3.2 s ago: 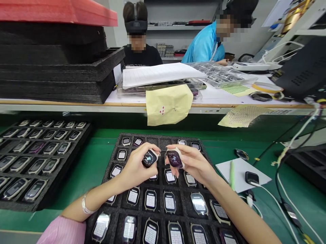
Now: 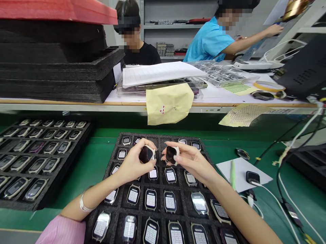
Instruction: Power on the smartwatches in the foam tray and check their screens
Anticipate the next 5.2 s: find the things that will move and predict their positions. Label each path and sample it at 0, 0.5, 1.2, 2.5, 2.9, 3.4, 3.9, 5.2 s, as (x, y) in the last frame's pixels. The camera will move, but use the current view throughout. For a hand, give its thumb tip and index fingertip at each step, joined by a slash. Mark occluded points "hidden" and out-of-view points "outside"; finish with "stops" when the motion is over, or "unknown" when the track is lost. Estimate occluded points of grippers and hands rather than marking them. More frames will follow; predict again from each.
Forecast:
left hand: (152, 159)/(154, 150) (151, 159)/(154, 151) (150, 161)/(153, 154) (157, 155)/(153, 143) (152, 153)/(155, 140) (150, 159)/(157, 141) (151, 157)/(156, 142) (150, 151)/(154, 142)

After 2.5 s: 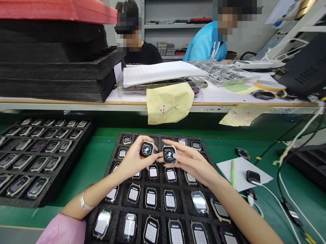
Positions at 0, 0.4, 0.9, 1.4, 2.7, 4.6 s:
left hand: (157, 154)/(153, 142) (153, 151)/(156, 139) (151, 158)/(157, 140) (152, 156)/(157, 141) (151, 149)/(155, 141) unknown

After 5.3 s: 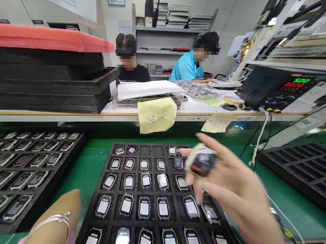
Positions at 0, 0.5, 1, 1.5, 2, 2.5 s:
square smartwatch without strap: (202, 161) (168, 155) (168, 155) (165, 156) (164, 159) (163, 158)
right hand: (205, 177)/(200, 137) (169, 161)/(165, 138) (168, 156)/(163, 140) (166, 159)/(161, 140) (167, 161)/(161, 143) (163, 168)/(159, 143)

